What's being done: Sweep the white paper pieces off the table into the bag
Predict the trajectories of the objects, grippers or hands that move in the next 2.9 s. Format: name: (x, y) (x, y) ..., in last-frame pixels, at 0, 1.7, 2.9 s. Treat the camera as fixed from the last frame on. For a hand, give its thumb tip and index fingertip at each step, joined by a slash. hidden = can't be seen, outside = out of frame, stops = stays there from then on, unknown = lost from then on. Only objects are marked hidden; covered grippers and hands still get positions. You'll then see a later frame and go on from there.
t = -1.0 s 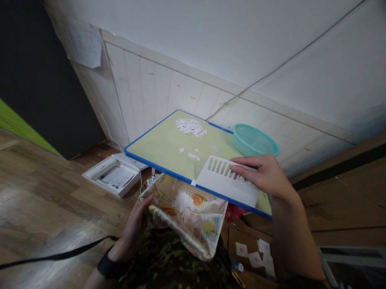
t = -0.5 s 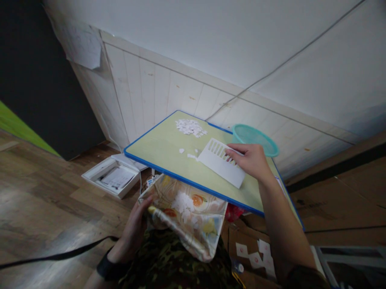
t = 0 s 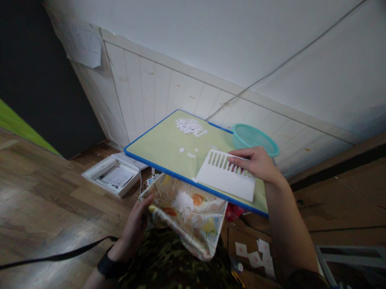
white slotted plastic scraper: (227, 175) (223, 168) (217, 172)
small white paper piece: (198, 159) (195, 170) hidden
right hand: (228, 159)/(225, 159) (227, 152)/(223, 151) (216, 155)/(212, 156)

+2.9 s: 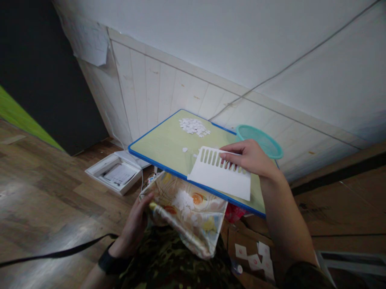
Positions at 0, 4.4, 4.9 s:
small white paper piece: (195, 156) (187, 178) hidden
right hand: (220, 156)/(216, 157) (220, 165)/(213, 170) (219, 159)/(210, 160)

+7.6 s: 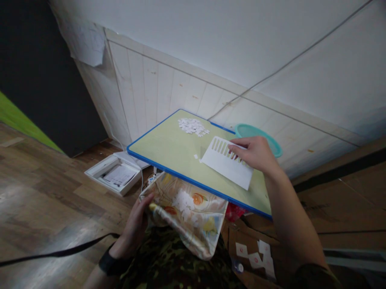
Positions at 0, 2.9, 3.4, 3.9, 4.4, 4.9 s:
white slotted plastic scraper: (228, 162) (210, 196) (210, 195) (227, 197) (239, 163) (237, 174)
small white paper piece: (196, 157) (198, 163) (198, 163) stops
right hand: (231, 145)/(225, 145) (201, 163)/(198, 164) (202, 163)/(200, 163) (215, 166)/(212, 167) (239, 142)/(245, 150) (234, 149)/(240, 156)

